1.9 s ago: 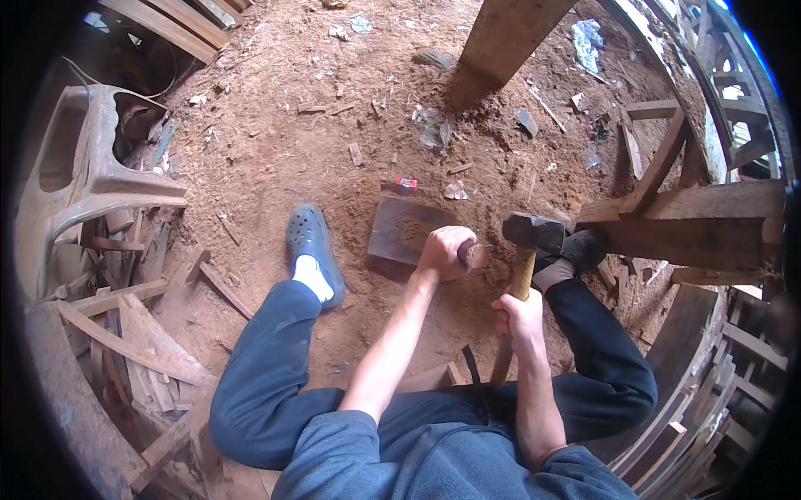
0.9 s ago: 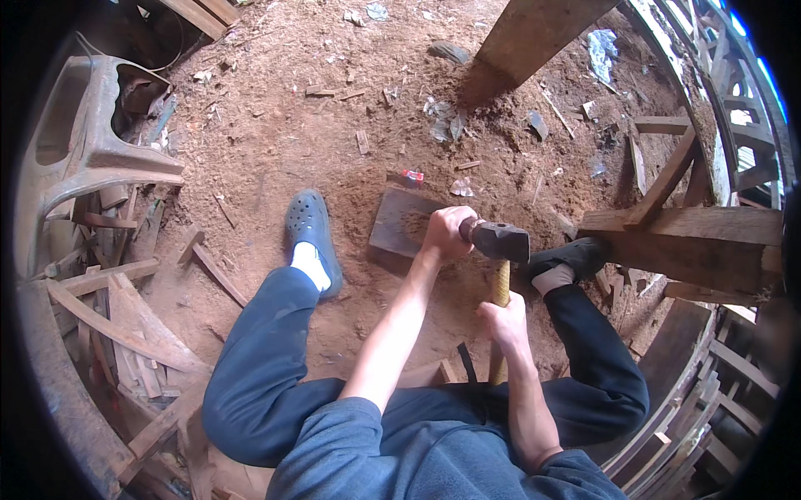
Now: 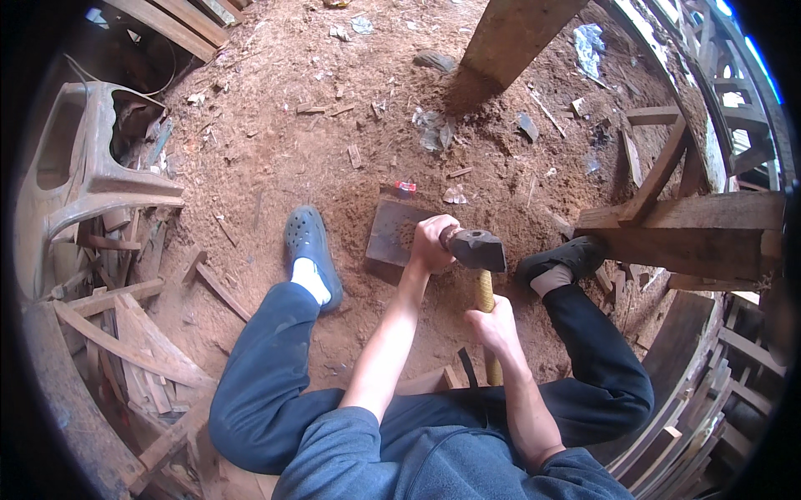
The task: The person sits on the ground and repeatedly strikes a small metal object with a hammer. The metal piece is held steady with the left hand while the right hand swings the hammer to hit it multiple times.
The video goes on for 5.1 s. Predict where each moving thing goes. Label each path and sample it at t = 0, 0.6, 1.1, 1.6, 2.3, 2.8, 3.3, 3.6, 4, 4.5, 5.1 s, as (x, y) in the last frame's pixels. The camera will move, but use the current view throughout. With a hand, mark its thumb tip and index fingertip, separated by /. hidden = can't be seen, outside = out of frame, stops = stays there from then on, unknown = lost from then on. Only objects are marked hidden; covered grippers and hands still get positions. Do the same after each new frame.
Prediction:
sledgehammer with yellow handle: (483, 278) (476, 277) (478, 276) (481, 272) (479, 275) (663, 323) (567, 312) (481, 274) (470, 282) (523, 269) (529, 271)
wooden-handled chisel: (446, 239) (440, 236) (441, 236) (443, 235) (443, 235) (438, 236) (445, 240) (441, 240) (441, 240) (379, 219) (444, 247)
left hand: (461, 236)/(457, 229) (458, 238)/(451, 228) (458, 238)/(452, 228) (459, 235)/(454, 228) (459, 237)/(454, 228) (453, 231)/(447, 225) (462, 232)/(453, 229) (461, 237)/(454, 231) (461, 234)/(450, 230) (409, 221)/(397, 212) (460, 241)/(453, 234)
right hand: (468, 314)/(476, 316) (456, 308)/(464, 308) (459, 307)/(463, 311) (457, 301)/(468, 313) (458, 305)/(465, 310) (584, 322)/(596, 331) (514, 322)/(519, 326) (476, 305)/(479, 298) (466, 312)/(470, 312) (495, 312)/(500, 315) (501, 315)/(509, 316)

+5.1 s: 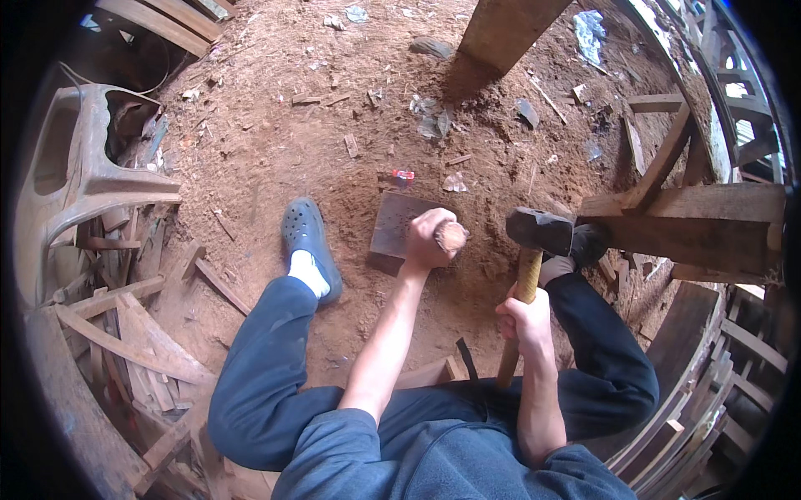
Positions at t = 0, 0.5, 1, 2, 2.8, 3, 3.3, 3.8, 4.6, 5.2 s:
sledgehammer with yellow handle: (531, 260) (531, 260) (518, 264) (474, 265) (473, 271) (474, 271) (474, 271) (573, 273) (524, 279) (490, 276)
right hand: (502, 305)/(510, 307) (503, 306)/(510, 309) (495, 311)/(500, 314) (462, 302)/(469, 293) (461, 303)/(468, 306) (462, 303)/(468, 306) (463, 303)/(471, 308) (524, 309)/(532, 310) (501, 294)/(500, 291) (481, 295)/(480, 287)

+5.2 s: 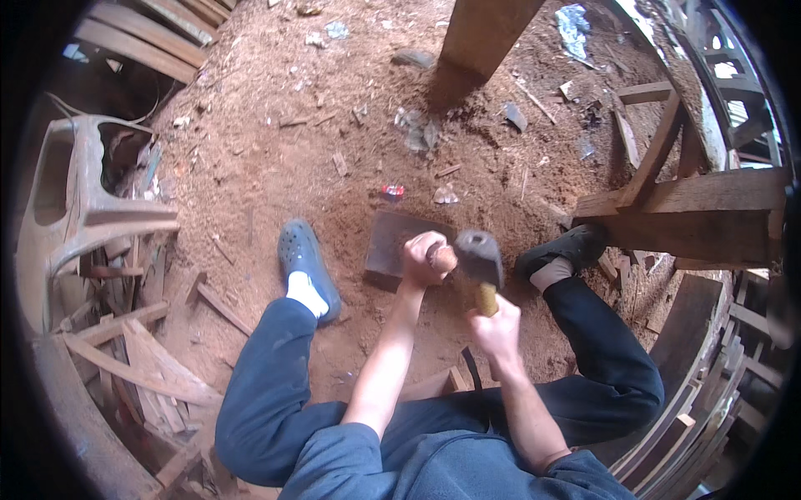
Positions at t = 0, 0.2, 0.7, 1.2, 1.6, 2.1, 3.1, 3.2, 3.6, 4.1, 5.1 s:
sledgehammer with yellow handle: (484, 286) (506, 278) (523, 271) (517, 273) (518, 273) (512, 272) (469, 284) (470, 287) (471, 288) (470, 288) (668, 343)
wooden-handled chisel: (436, 256) (432, 252) (465, 258) (447, 253) (368, 241) (399, 240) (429, 245) stops
left hand: (451, 247)/(444, 245) (446, 245)/(439, 242) (474, 253)/(466, 248) (458, 247)/(451, 243) (397, 238)/(382, 230) (419, 235)/(411, 232) (448, 245)/(441, 237) stops
right hand: (476, 306)/(475, 298) (490, 314)/(492, 313) (499, 311)/(504, 313) (496, 313)/(500, 316) (496, 314)/(499, 318) (491, 314)/(495, 318) (467, 318)/(470, 311) (466, 320)/(468, 313) (467, 320)/(468, 315) (467, 320)/(468, 316) (583, 341)/(597, 344)

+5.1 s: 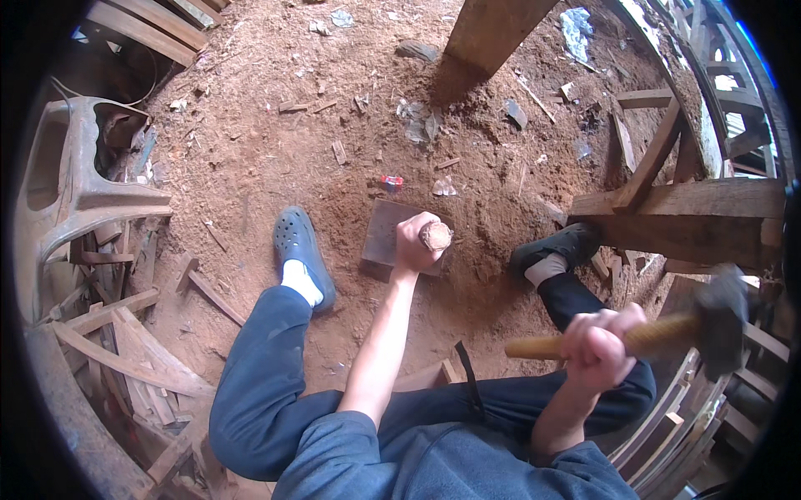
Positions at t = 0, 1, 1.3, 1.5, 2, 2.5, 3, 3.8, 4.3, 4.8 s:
sledgehammer with yellow handle: (663, 334) (648, 354) (494, 268) (520, 262) (522, 264) (524, 266) (522, 266) (503, 277) (470, 276) (474, 274)
wooden-handled chisel: (431, 236) (434, 236) (437, 239) (431, 238) (462, 249) (397, 225) (392, 225) (434, 237) stops
left hand: (445, 233)/(437, 226) (450, 231)/(441, 225) (449, 233)/(442, 228) (444, 233)/(437, 228) (468, 245)/(464, 238) (420, 224)/(413, 219) (418, 223)/(406, 216) (449, 234)/(443, 226) (458, 234)/(449, 230) (455, 238)/(450, 229)
right hand: (582, 329)/(595, 333) (559, 321)/(572, 331) (477, 298)/(479, 293) (491, 300)/(498, 302) (492, 303)/(501, 305) (494, 306)/(504, 309) (493, 306)/(502, 308) (483, 313)/(487, 311) (472, 311)/(475, 303) (469, 313)/(474, 309)

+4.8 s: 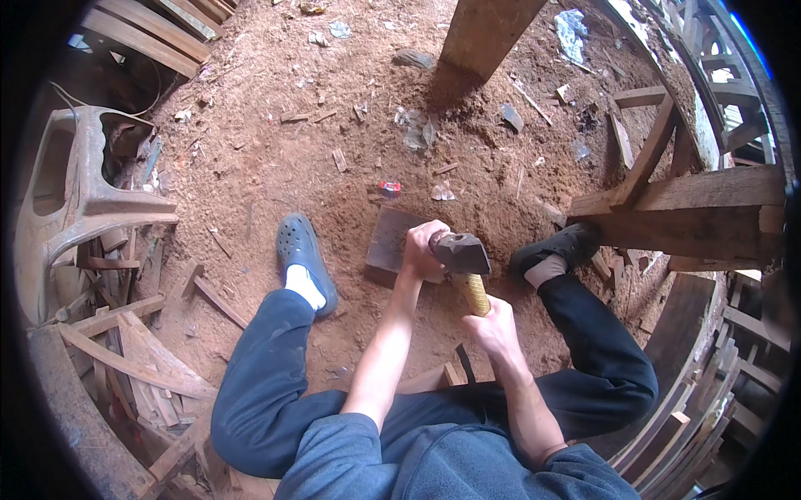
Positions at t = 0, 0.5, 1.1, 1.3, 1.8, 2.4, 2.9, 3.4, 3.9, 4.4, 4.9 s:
sledgehammer with yellow handle: (472, 280) (474, 279) (471, 277) (462, 272) (540, 276) (566, 267) (629, 305) (513, 262) (530, 263) (535, 270) (528, 268)
wooden-handled chisel: (437, 242) (437, 244) (436, 243) (428, 239) (427, 238) (431, 239) (436, 239) (437, 243) (471, 271) (402, 233) (436, 242)
left hand: (453, 245)/(448, 236) (450, 243)/(447, 235) (450, 244)/(446, 236) (449, 237)/(442, 232) (444, 232)/(437, 229) (446, 235)/(439, 232) (451, 233)/(445, 230) (449, 240)/(443, 234) (477, 264)/(470, 259) (427, 232)/(419, 228) (453, 237)/(446, 230)
right hand: (468, 319)/(473, 315) (472, 314)/(475, 307) (467, 311)/(473, 303) (460, 304)/(465, 293) (495, 309)/(504, 306) (522, 297)/(525, 287) (547, 310)/(553, 313) (495, 301)/(498, 298) (507, 302)/(514, 302) (511, 311)/(516, 311) (508, 311)/(514, 308)

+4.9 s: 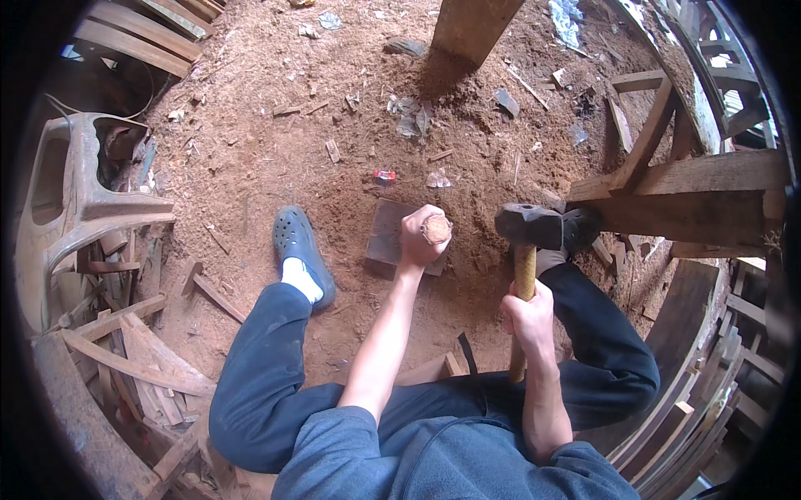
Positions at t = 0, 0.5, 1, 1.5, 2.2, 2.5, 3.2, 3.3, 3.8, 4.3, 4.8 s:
sledgehammer with yellow handle: (526, 255) (474, 268) (471, 266) (472, 269) (619, 364) (552, 271) (465, 272) (476, 283) (533, 264) (525, 264) (522, 264)
wooden-handled chisel: (432, 230) (440, 232) (440, 231) (439, 230) (444, 230) (439, 235) (436, 238) (438, 238) (431, 233) (420, 229) (413, 223)
left hand: (449, 224)/(441, 218) (464, 233)/(454, 227) (461, 230)/(454, 225) (460, 227)/(453, 223) (457, 228)/(452, 221) (452, 229)/(447, 226) (460, 233)/(454, 230) (459, 234)/(453, 230) (450, 232)/(445, 228) (442, 227)/(435, 222) (433, 221)/(425, 215)
right hand: (506, 300)/(512, 296) (485, 299)/(487, 290) (470, 300)/(473, 289) (457, 297)/(464, 288) (538, 311)/(549, 316) (518, 294)/(520, 295) (475, 292)/(475, 285) (471, 298)/(472, 294) (500, 299)/(509, 300) (499, 302)/(506, 304) (497, 301)/(502, 304)

